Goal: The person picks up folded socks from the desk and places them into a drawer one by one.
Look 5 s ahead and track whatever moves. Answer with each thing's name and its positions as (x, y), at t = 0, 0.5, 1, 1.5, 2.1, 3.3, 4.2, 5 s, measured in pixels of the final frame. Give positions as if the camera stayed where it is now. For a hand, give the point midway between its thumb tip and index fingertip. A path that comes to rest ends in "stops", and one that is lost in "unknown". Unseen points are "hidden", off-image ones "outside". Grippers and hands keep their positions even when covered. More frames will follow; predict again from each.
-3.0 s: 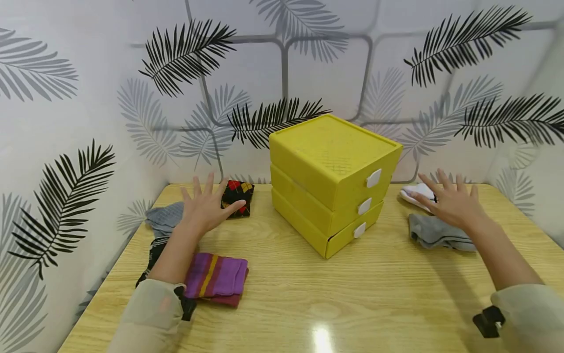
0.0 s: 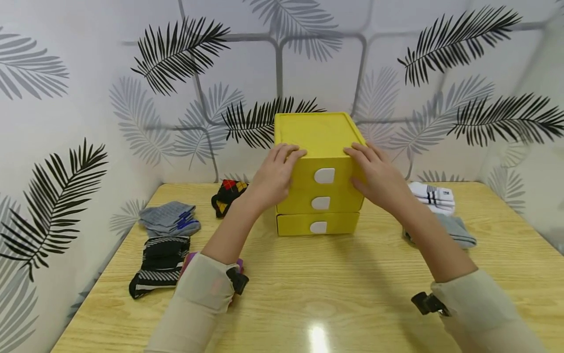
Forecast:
yellow three-drawer cabinet: (319, 170) (314, 169) (311, 159) stops
yellow drawer with white handle: (323, 176) (320, 175) (320, 175) (320, 175) (320, 175) (326, 192) (329, 205) (330, 211)
left hand: (298, 165) (299, 164) (293, 137) (289, 132) unknown
right hand: (345, 166) (342, 165) (341, 166) (325, 174) (315, 172) (320, 198) (331, 227) (329, 243)

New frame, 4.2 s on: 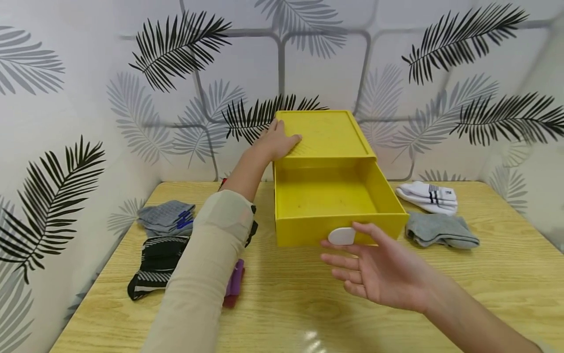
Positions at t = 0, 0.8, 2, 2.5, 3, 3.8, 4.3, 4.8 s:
plain gray folded socks: (441, 230) (441, 230) (441, 230) (440, 230) (443, 243) (441, 246) (439, 225) (437, 205)
right hand: (336, 228) (334, 245) unknown

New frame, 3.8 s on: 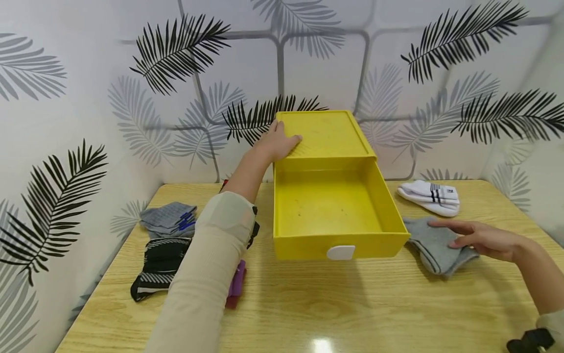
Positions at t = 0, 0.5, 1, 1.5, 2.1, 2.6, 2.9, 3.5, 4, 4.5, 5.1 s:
plain gray folded socks: (441, 245) (440, 224) (437, 204) (439, 179) (385, 184) (338, 197) (315, 202) (306, 208) stops
right hand: (428, 227) (431, 211) (435, 191) (440, 166) (391, 170) (345, 183) (327, 189) (318, 205) (325, 205) (363, 175) (409, 176)

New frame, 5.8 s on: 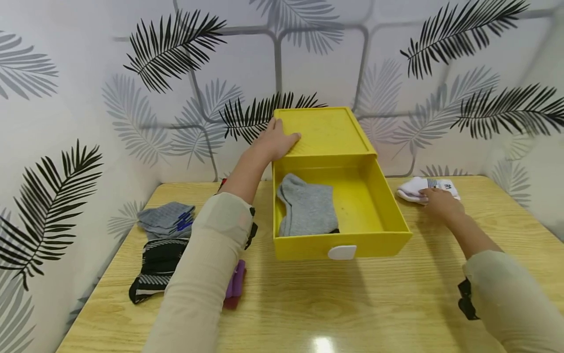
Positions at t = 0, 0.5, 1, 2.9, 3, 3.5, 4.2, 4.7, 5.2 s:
white socks with black stripes: (428, 190) (425, 205) (424, 204) hidden (433, 194) (434, 176) (421, 162) (375, 180) (351, 196)
right hand: (413, 198) (427, 198) (420, 199) unknown

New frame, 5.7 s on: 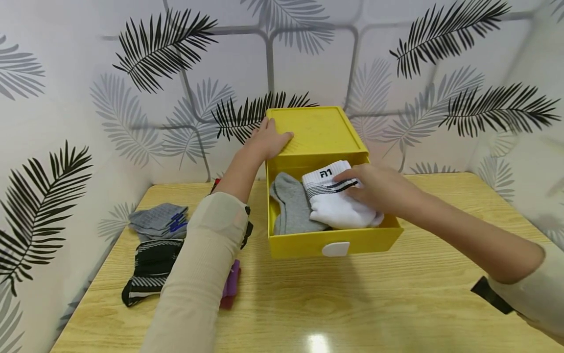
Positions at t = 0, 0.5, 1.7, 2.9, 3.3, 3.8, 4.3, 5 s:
yellow drawer with white handle: (329, 210) (329, 210) (328, 206) (318, 177) (317, 173) stops
yellow drawer with white handle: hidden hidden hidden (312, 201) (312, 201) (312, 201) (312, 199) (318, 214)
right hand: (337, 187) (349, 191) (325, 239) (310, 180) (308, 174) (305, 199) (306, 198) (312, 224)

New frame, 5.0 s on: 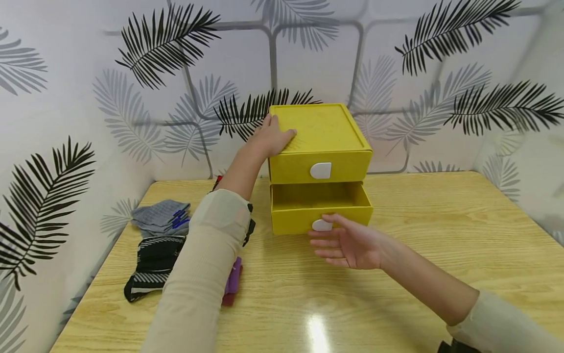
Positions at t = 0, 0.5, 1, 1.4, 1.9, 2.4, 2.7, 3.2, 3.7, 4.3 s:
yellow drawer with white handle: (321, 213) (324, 222) (326, 232) stops
right hand: (314, 222) (319, 242) (323, 262) (322, 269) (337, 245) (354, 131) (349, 124) stops

